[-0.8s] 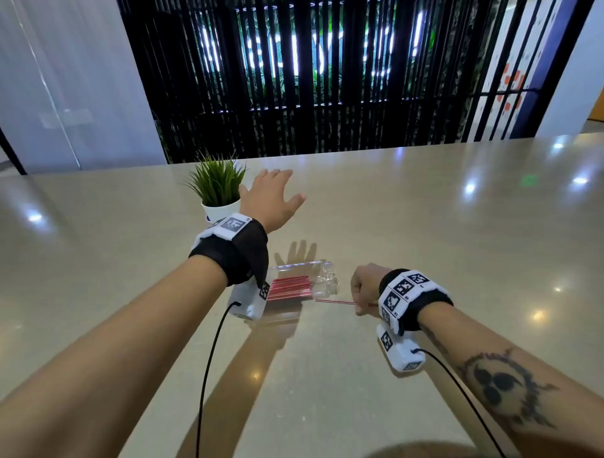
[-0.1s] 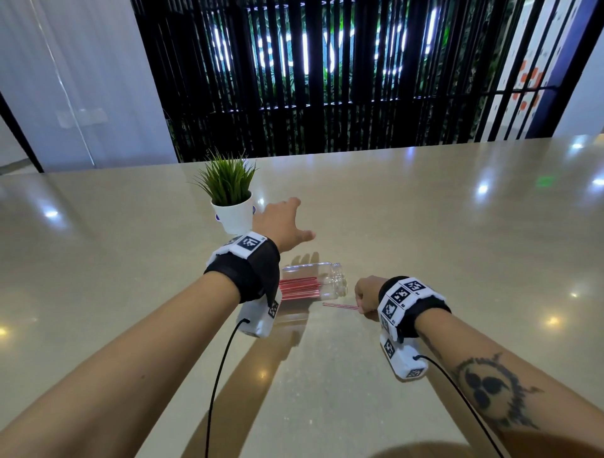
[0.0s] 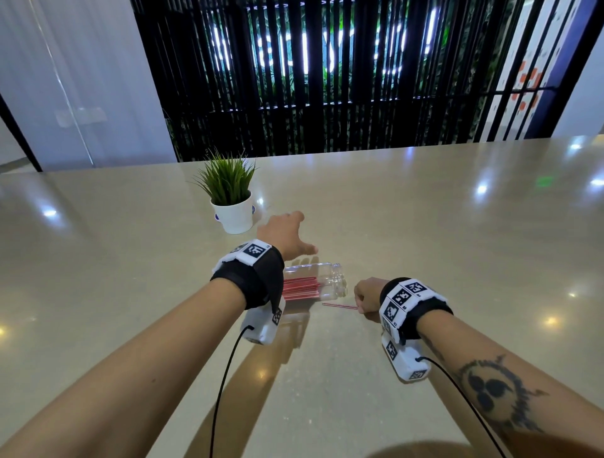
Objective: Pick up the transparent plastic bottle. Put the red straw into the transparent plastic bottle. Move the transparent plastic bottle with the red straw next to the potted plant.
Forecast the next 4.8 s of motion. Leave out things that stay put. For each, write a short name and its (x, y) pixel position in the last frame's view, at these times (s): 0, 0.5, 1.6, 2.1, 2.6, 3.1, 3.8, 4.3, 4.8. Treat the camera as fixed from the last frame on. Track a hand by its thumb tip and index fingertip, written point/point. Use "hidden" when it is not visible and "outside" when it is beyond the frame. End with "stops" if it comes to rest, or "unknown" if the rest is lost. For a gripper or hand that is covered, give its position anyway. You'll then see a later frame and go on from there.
transparent plastic bottle with red straws: (304, 283) (304, 283) (309, 279) (319, 257) (313, 252) (309, 243) (297, 234) (276, 191) (273, 198)
single red straw: (348, 307) (348, 304) (354, 246) (349, 167) (319, 215) hidden hidden hidden hidden
left hand: (318, 248)/(300, 216) (312, 267)/(298, 236) (305, 297)/(306, 258) (337, 263)/(310, 232) (336, 255)/(304, 227) (333, 243)/(295, 220) (308, 242)/(284, 218) (285, 203)/(268, 182) (276, 217)/(267, 190)
right hand: (366, 307)/(366, 309) (365, 311)/(363, 309) (353, 246)/(356, 248) (348, 174)/(346, 177) (325, 201)/(323, 213) (344, 215)/(343, 203) (296, 261)/(307, 228) (279, 212)/(284, 197) (273, 216)/(278, 201)

